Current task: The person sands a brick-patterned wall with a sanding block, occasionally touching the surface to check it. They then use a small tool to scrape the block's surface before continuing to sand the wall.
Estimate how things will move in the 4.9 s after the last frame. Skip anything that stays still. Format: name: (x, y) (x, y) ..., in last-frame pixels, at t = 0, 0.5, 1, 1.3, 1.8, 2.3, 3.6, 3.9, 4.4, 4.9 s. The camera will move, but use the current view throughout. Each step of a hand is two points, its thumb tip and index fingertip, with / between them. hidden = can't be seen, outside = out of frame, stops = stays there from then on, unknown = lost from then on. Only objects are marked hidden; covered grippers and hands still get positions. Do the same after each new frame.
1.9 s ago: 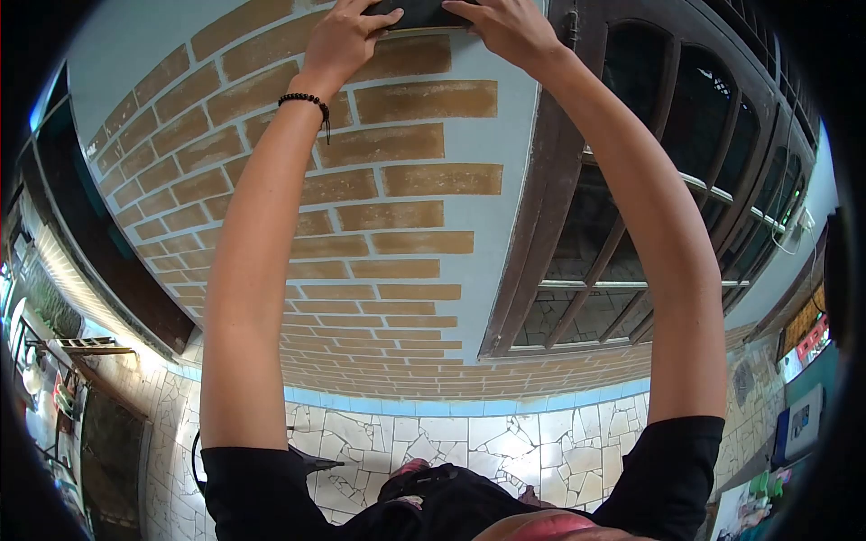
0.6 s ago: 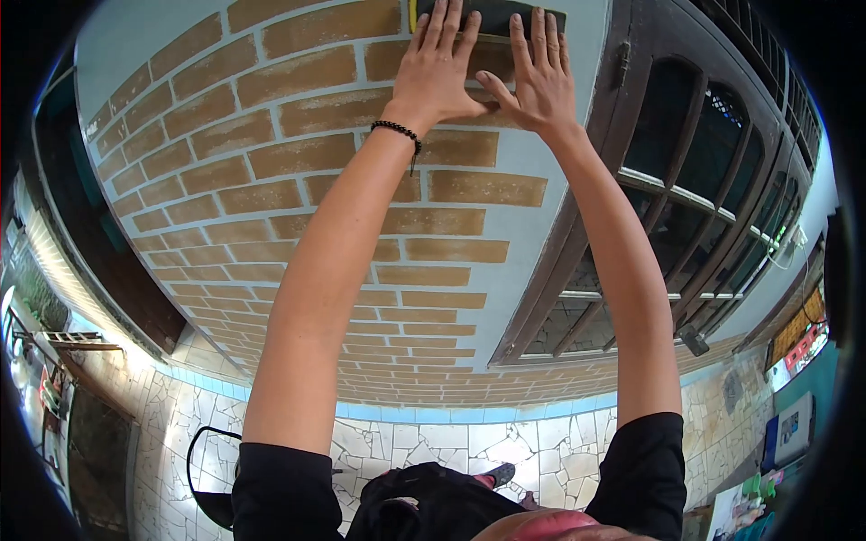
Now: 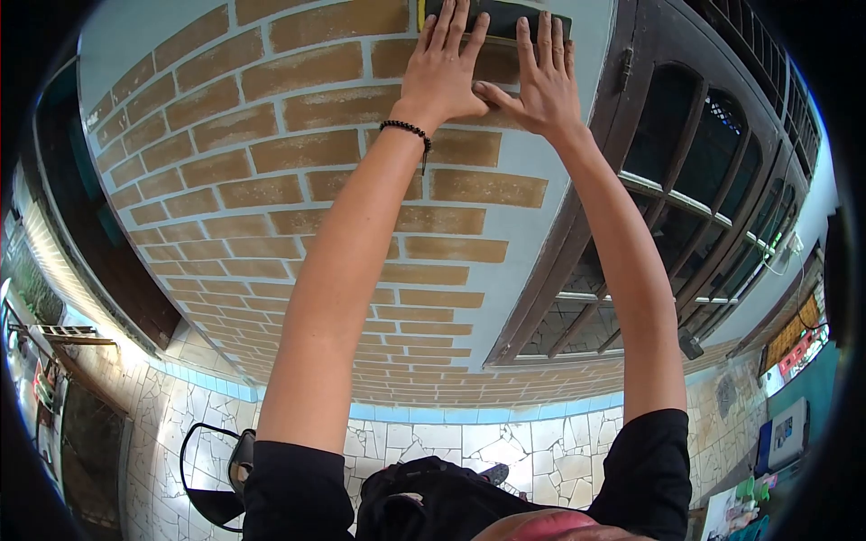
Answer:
left hand: (488, 96)/(486, 9) (482, 82)/(485, 11) (486, 81)/(486, 7) (488, 79)/(496, 12) (490, 83)/(488, 10) (492, 80)/(491, 9) (500, 76)/(492, 11) (499, 71)/(495, 9) stops

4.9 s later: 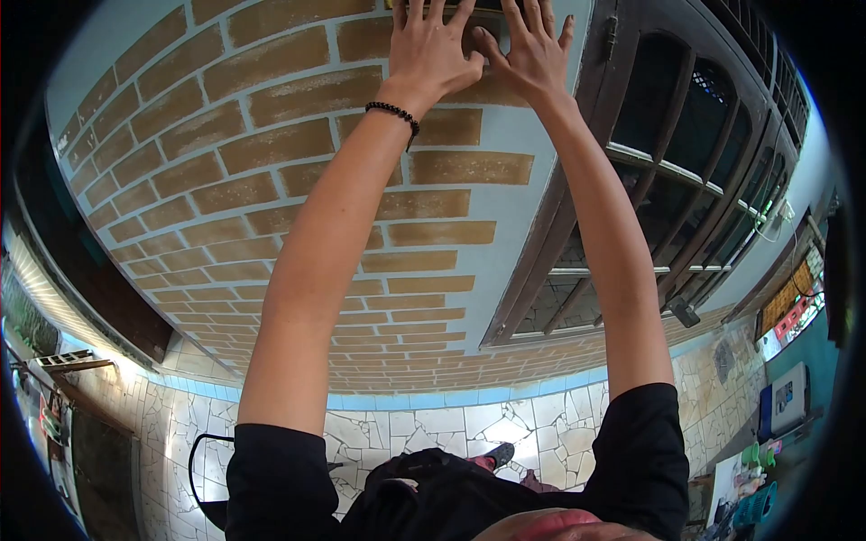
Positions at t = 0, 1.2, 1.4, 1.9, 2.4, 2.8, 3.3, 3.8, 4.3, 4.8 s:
yellow sponge block with black backing: (476, 4) outside (481, 1) outside outside outside outside outside outside outside
left hand: (480, 42)/outside (471, 55)/outside (476, 54)/outside (456, 54)/outside (438, 81)/(434, 43) (444, 120)/(436, 76) outside outside (472, 26)/outside (466, 59)/outside
right hand: (480, 29)/outside (482, 35)/outside (483, 36)/outside (475, 31)/outside (478, 1)/outside outside outside outside outside (518, 5)/outside

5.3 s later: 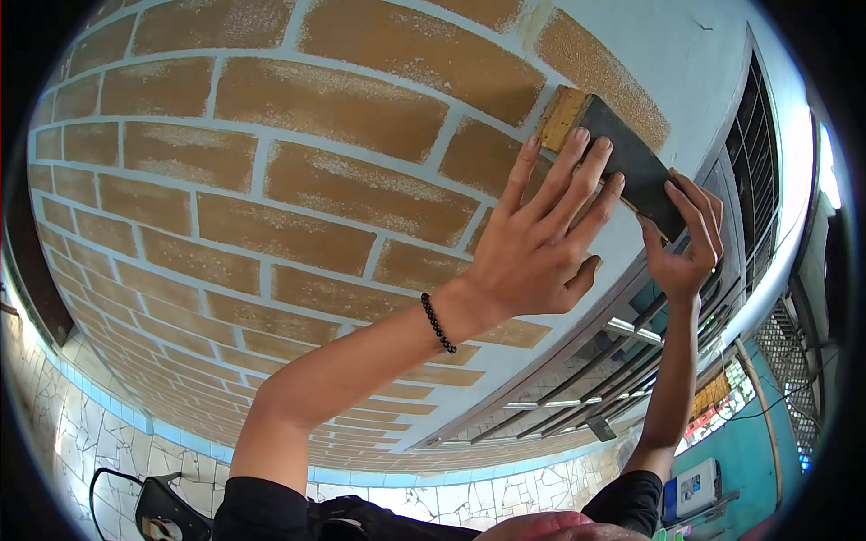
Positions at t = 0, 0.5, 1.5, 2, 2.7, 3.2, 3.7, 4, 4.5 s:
yellow sponge block with black backing: (620, 157) (617, 155) (628, 179) (629, 182) (632, 191) (619, 169) (624, 168) (623, 170) (624, 161)
left hand: (586, 259)/(619, 187) (587, 254)/(618, 183) (542, 213)/(606, 163) (566, 225)/(609, 172) (563, 235)/(617, 173) (556, 224)/(617, 173) (575, 220)/(622, 166) (581, 227)/(621, 168) (584, 229)/(627, 169)
right hand: (646, 214)/(667, 181) (644, 213)/(665, 181) (645, 210)/(662, 180) (639, 212)/(656, 191) (599, 227)/(648, 195) (586, 221)/(640, 190) (592, 221)/(636, 189) (593, 223)/(632, 187) (595, 214)/(634, 180)

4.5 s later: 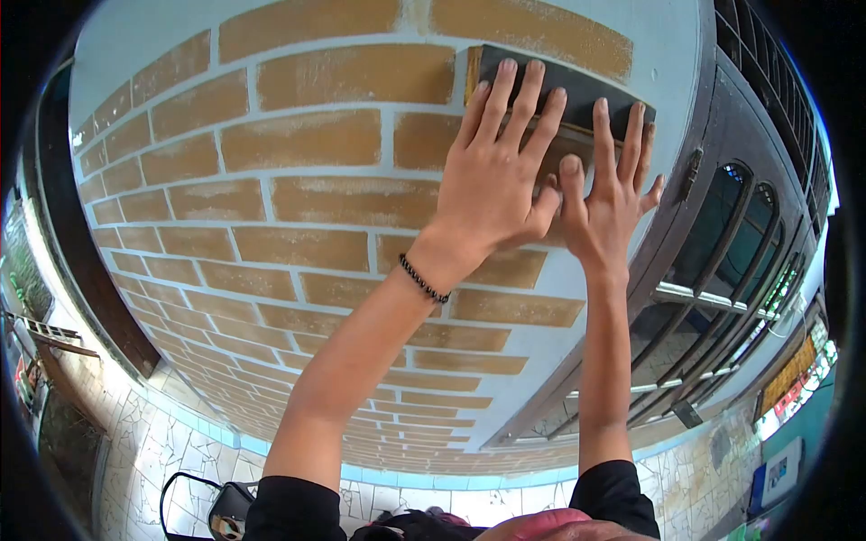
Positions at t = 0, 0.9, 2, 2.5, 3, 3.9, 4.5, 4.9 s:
yellow sponge block with black backing: (566, 92) (563, 97) (570, 100) (574, 102) (579, 109) (629, 125) stops
left hand: (548, 178)/(564, 97) (537, 190)/(558, 102) (541, 186)/(566, 104) (546, 183)/(571, 103) (549, 185)/(572, 109) (618, 127)/(669, 123) (623, 126)/(662, 123) (615, 125)/(653, 115)

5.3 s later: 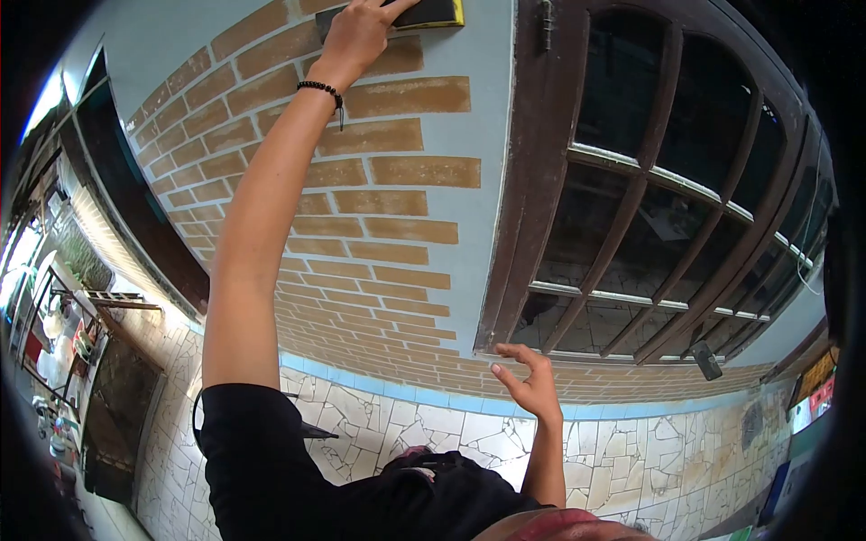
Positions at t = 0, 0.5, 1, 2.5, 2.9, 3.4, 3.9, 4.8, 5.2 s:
yellow sponge block with black backing: (392, 15) (400, 23) (358, 21) (290, 376) (238, 384) (218, 388) (227, 392) (228, 396) (229, 406)
left hand: (386, 15)/outside (386, 22)/outside (342, 45)/(327, 6) (284, 391)/(283, 370) (234, 400)/(233, 381) (215, 405)/(213, 388) (224, 409)/(223, 387) (224, 415)/(225, 393) (224, 423)/(226, 401)
right hand: (493, 369)/(500, 349) (475, 370)/(481, 351) (490, 381)/(496, 363) (307, 426)/(311, 425) (255, 434)/(263, 453) (237, 431)/(248, 455) (232, 437)/(244, 456) (234, 436)/(236, 434) (243, 448)/(248, 452)

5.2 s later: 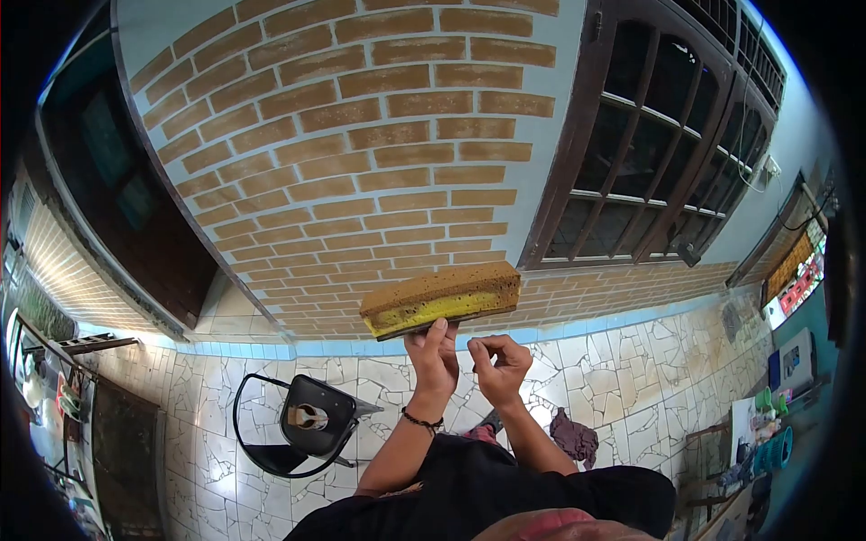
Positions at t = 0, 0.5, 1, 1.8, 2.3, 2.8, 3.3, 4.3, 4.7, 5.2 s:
yellow sponge block with black backing: (441, 300) (460, 313) (508, 329) (526, 271) (571, 163) (561, 14) outside (499, 0) (508, 1) (511, 2)
left hand: (442, 322)/(422, 303) (462, 334)/(442, 314) (509, 344)/(487, 324) (527, 284)/(509, 273) (578, 193)/(566, 178) (555, 84)/(549, 64) (520, 66)/(518, 51) (468, 18)/(471, 5) (477, 0)/outside (484, 2)/outside
right hand: (470, 343)/(475, 347) (489, 358)/(496, 379) (533, 373)/(534, 377) (557, 293)/(553, 292) (600, 190)/(598, 181) (598, 43)/(591, 20) (548, 12)/outside stops

